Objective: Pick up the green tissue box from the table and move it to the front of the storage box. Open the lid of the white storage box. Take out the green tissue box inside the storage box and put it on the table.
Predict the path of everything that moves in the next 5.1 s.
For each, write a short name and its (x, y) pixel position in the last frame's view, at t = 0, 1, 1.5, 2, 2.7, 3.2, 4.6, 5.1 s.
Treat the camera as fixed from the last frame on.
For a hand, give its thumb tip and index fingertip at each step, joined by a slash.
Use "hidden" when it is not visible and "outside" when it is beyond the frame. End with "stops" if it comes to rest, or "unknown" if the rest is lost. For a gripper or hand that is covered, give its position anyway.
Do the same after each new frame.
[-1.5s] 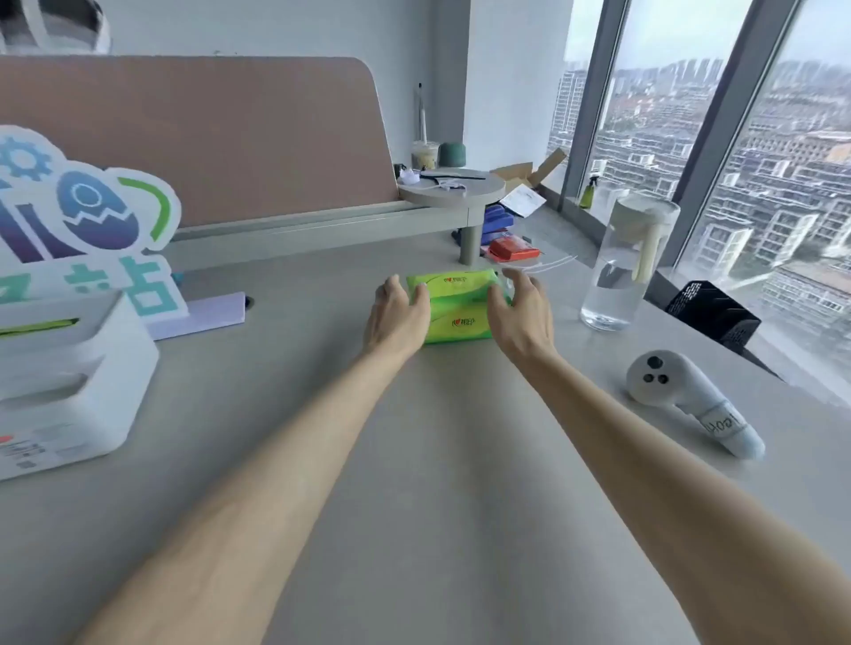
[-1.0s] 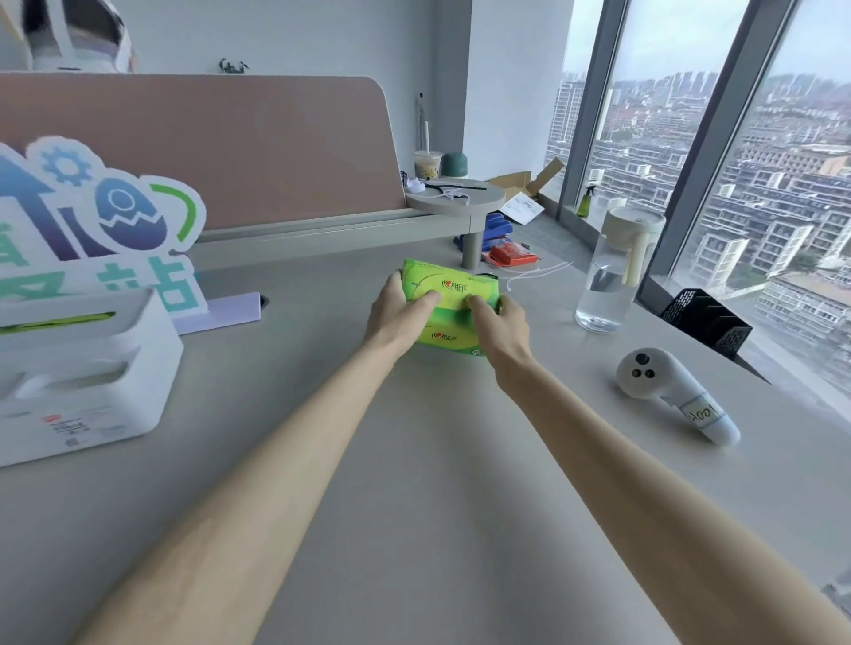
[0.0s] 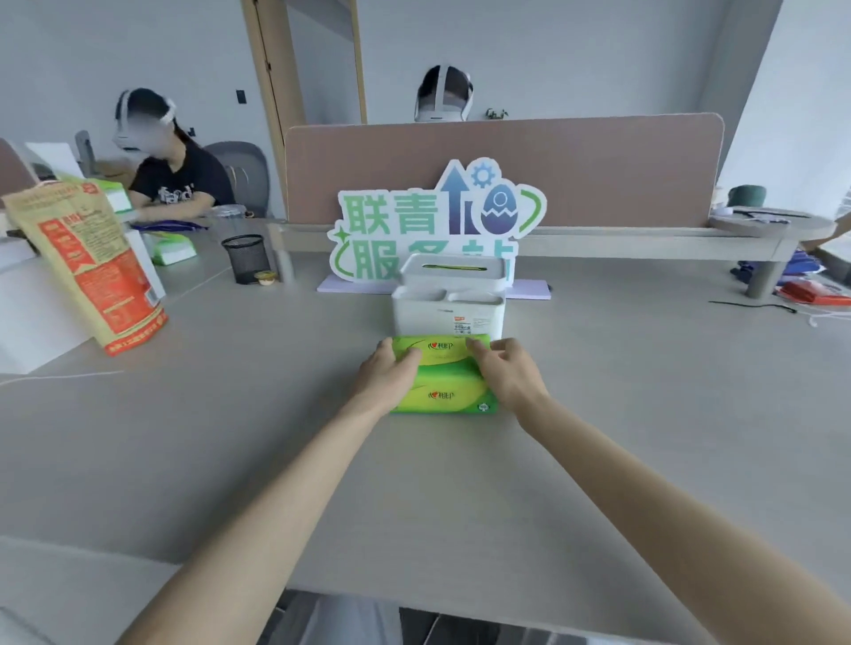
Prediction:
white slotted lid: (452, 274) (452, 282) (453, 281) (452, 278) (453, 277) (467, 254) (626, 333) (632, 335)
left hand: (413, 345)/(396, 340) (413, 292)/(411, 271) (416, 286)/(408, 274) (430, 305)/(425, 306) (431, 310)/(422, 304) (444, 284)/(429, 273) (588, 349)/(615, 343) (468, 261)/(478, 265)
right hand: (470, 338)/(483, 350) (464, 293)/(483, 283) (474, 293)/(487, 279) (462, 303)/(454, 299) (474, 303)/(471, 306) (476, 276)/(484, 274) (658, 368)/(649, 356) (512, 287)/(504, 284)

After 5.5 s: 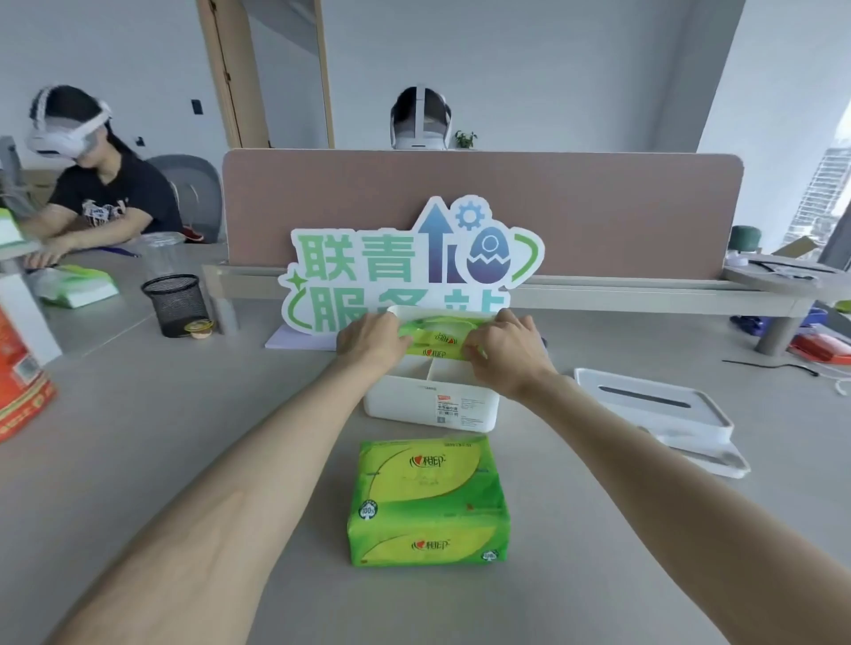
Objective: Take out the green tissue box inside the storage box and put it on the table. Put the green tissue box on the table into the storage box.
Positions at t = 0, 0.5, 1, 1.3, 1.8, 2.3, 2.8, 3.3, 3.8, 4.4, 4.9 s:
full green tissue pack: (428, 500) (428, 500) (428, 500) (428, 500) (428, 500) (428, 500) (429, 511) (440, 360) (452, 300) (438, 334) (431, 335)
flat opened green tissue pack: (437, 336) (388, 296) (143, 368) (95, 384) (111, 392) stops
left hand: (406, 336)/(393, 339) (359, 310)/(340, 296) (95, 380)/(98, 383) (36, 401)/(42, 408) (107, 375)/(118, 375) (332, 381)/(344, 380) (377, 460)/(353, 451) (382, 337)/(377, 338) (427, 284)/(407, 260) (410, 319)/(408, 328) (389, 334)/(392, 355)
right hand: (476, 346)/(472, 353) (448, 327)/(435, 326) (233, 379)/(215, 373) (182, 391)/(163, 385) (238, 345)/(232, 325) (424, 391)/(418, 354) (491, 457)/(509, 487) (497, 341)/(492, 363) (478, 290)/(496, 277) (462, 329)/(470, 347) (464, 335)/(468, 351)

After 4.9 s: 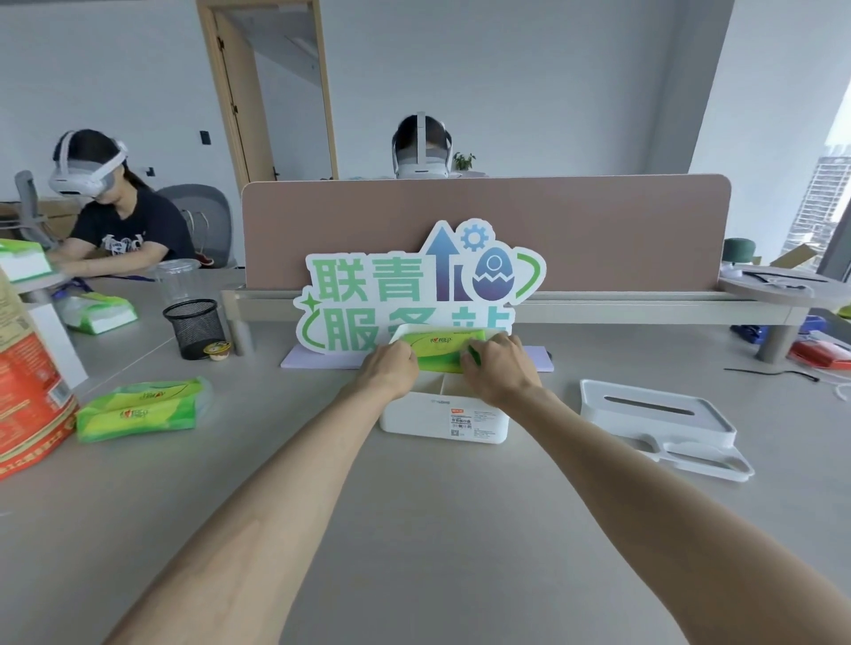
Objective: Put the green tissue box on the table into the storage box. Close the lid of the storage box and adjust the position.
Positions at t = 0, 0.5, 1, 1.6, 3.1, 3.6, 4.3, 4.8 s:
full green tissue pack: (441, 351) (441, 352) (431, 347) (466, 353) hidden hidden hidden hidden
white slotted lid: (662, 426) (662, 426) (662, 426) (670, 415) (448, 358) stops
left hand: (402, 352)/(405, 371) (397, 355)/(400, 375) (497, 348)/(489, 339) (621, 404)/(610, 380) (402, 362)/(394, 339) (401, 371)/(400, 348) (406, 331)/(403, 328) (406, 332)/(403, 319)
right hand: (473, 351)/(477, 366) (470, 356)/(479, 374) (568, 356)/(568, 378) (727, 414)/(722, 434) (494, 359)/(500, 372) (485, 371)/(498, 373) (481, 337)/(491, 336) (484, 340)/(488, 340)

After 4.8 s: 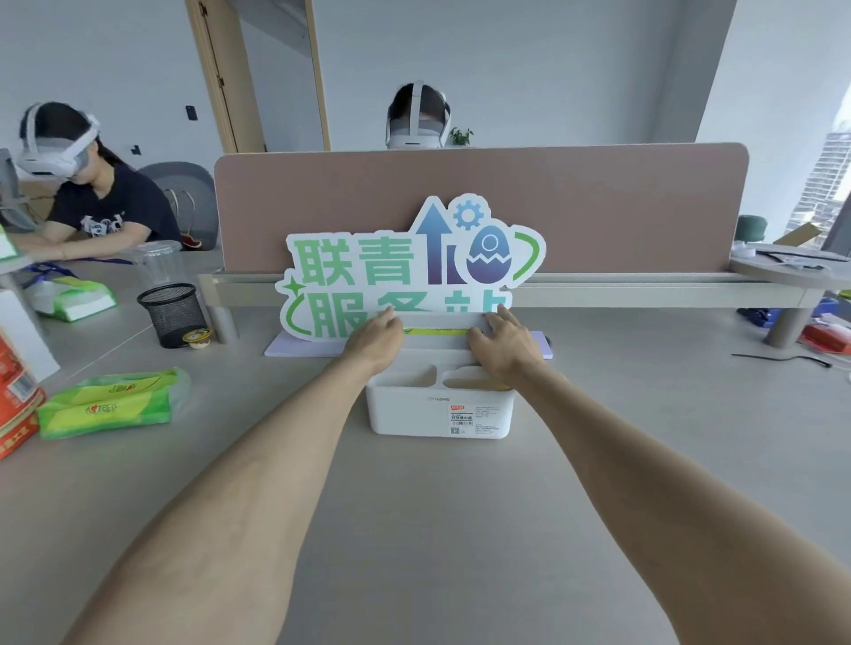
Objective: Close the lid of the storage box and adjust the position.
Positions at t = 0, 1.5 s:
white slotted lid: (439, 348) (837, 353)
white storage box: (440, 400) (812, 410)
left hand: (394, 319)/(391, 304) (742, 334)/(733, 361)
right hand: (478, 327)/(483, 327) outside

